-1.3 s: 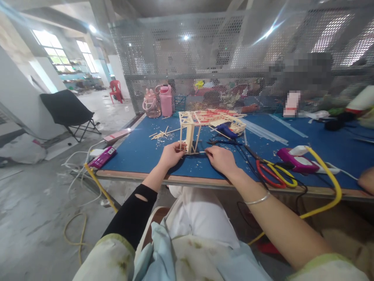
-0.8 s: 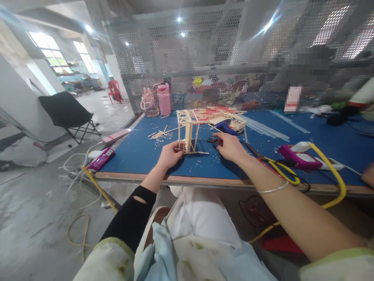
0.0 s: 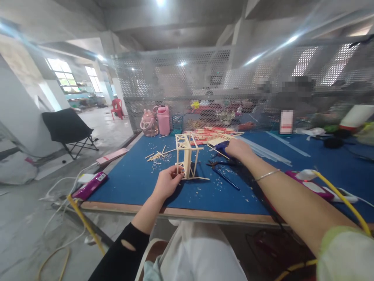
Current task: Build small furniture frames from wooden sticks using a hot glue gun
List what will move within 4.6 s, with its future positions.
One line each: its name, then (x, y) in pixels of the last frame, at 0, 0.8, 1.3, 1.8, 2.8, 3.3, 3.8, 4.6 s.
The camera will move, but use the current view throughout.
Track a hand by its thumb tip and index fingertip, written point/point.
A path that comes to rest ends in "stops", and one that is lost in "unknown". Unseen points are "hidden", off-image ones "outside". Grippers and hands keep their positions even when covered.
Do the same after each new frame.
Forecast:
blue hot glue gun: hidden (252, 146) (229, 169) (220, 181) (201, 184) (208, 184) (216, 184) (221, 147)
left hand: (183, 174)/(184, 172) (184, 175)/(185, 168) (184, 174)/(185, 173) (164, 164)/(165, 163) (171, 168)/(173, 166) (171, 168)/(173, 165) (171, 167)/(172, 163) (170, 167)/(169, 163)

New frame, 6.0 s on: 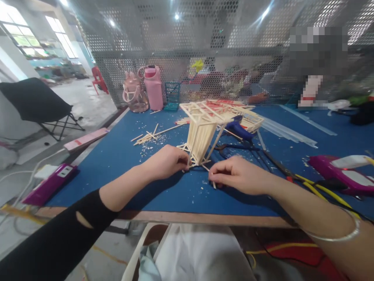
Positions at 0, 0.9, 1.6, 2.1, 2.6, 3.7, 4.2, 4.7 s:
upright wooden stick furniture frame: (200, 134) (203, 126) (216, 128) (216, 128) (216, 128) (212, 128) (213, 130) (215, 129)
short wooden stick: (208, 172) (211, 158) (205, 158) (204, 158) (203, 159) (206, 164) (204, 164) (208, 156)
left hand: (186, 167)/(190, 171) (192, 157)/(194, 158) (195, 161)/(198, 161) (195, 161)/(198, 162) (195, 160)/(198, 162) (201, 168)/(203, 153) (191, 164)/(203, 151) (194, 164)/(196, 154)
right hand: (211, 174)/(214, 184) (211, 152)/(210, 160) (205, 157)/(199, 159) (203, 158)/(200, 160) (204, 157)/(202, 161) (224, 150)/(221, 150) (206, 170)/(209, 172) (216, 158)/(217, 164)

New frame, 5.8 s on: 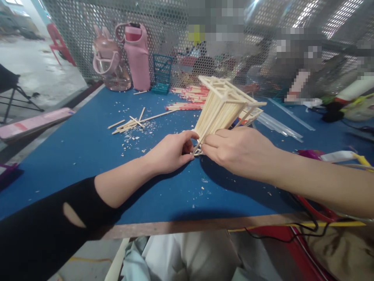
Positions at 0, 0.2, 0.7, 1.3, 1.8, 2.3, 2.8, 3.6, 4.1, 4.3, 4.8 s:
upright wooden stick furniture frame: (221, 112) (221, 112) (220, 111) (221, 111) (216, 117) (211, 116) (212, 115) (208, 115) stops
short wooden stick: (199, 153) (199, 153) (198, 154) (206, 152) (211, 151) (211, 151) (210, 151) (204, 151) stops
left hand: (192, 157)/(199, 142) (192, 157)/(199, 142) (191, 156)/(199, 143) (198, 153)/(200, 121) (200, 150)/(202, 124) (200, 147)/(200, 148) (201, 146)/(197, 146) (198, 145)/(197, 143) (196, 145)/(194, 147) (196, 145)/(194, 145) (187, 139)/(192, 117)
right hand: (210, 147)/(213, 153) (210, 148)/(212, 154) (208, 148)/(210, 155) (207, 147)/(199, 147) (239, 132)/(224, 129) (211, 148)/(197, 142) (227, 139)/(216, 139) (213, 138)/(205, 141) stops

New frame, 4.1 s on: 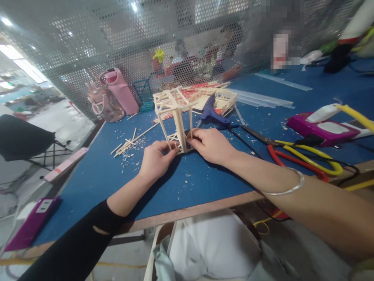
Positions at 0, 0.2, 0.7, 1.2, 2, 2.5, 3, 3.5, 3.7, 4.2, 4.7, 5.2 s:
blue hot glue gun: (211, 113) (211, 113) (211, 113) (211, 113) (211, 113) (211, 113) (211, 113) (206, 110) (216, 96) (213, 166) (198, 173) (197, 173)
left hand: (177, 149)/(177, 151) (176, 149)/(177, 149) (163, 148)/(163, 129) (163, 132)/(163, 128) (175, 148)/(158, 118) (177, 147)/(163, 119) (176, 148)/(164, 121) (174, 148)/(166, 125) (173, 148)/(167, 125) (175, 149)/(170, 125) stops
right hand: (188, 139)/(186, 143) (189, 139)/(186, 143) (189, 140)/(186, 143) (189, 140)/(186, 144) (188, 139)/(185, 143) (188, 139)/(186, 143) (195, 140)/(191, 138) (212, 121)/(210, 111) (217, 107)/(217, 102) (230, 171)/(215, 159) (211, 172)/(197, 166) (209, 173)/(196, 167)

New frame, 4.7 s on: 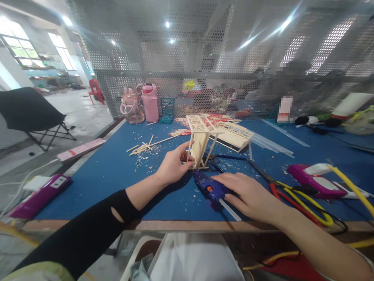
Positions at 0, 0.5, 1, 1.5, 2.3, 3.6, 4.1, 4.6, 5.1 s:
blue hot glue gun: (210, 188) (211, 188) (215, 181) (213, 184) (227, 181) (234, 133) (241, 134) stops
right hand: (222, 191)/(209, 182) (220, 192)/(208, 183) (223, 186)/(210, 177) (222, 188)/(209, 179) (233, 188)/(222, 177) (234, 137)/(237, 135) (232, 149)/(239, 151) (201, 167)/(189, 157) (200, 168)/(189, 158)

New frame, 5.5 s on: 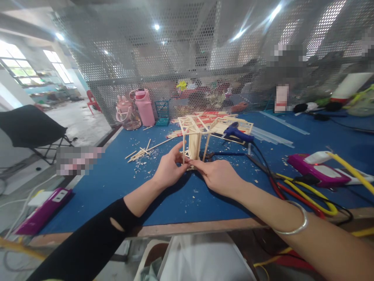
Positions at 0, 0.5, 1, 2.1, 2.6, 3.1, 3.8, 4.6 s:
left hand: (190, 164)/(186, 142) (188, 165)/(185, 140) (188, 164)/(185, 142) (145, 137)/(145, 129) (152, 142)/(154, 140) (184, 168)/(183, 142) (188, 163)/(183, 141) (187, 163)/(184, 142)
right hand: (198, 169)/(187, 161) (200, 170)/(187, 160) (199, 169)/(189, 160) (208, 164)/(204, 164) (202, 172)/(188, 160) (202, 172)/(188, 160) (203, 173)/(188, 160) (204, 172)/(191, 158)

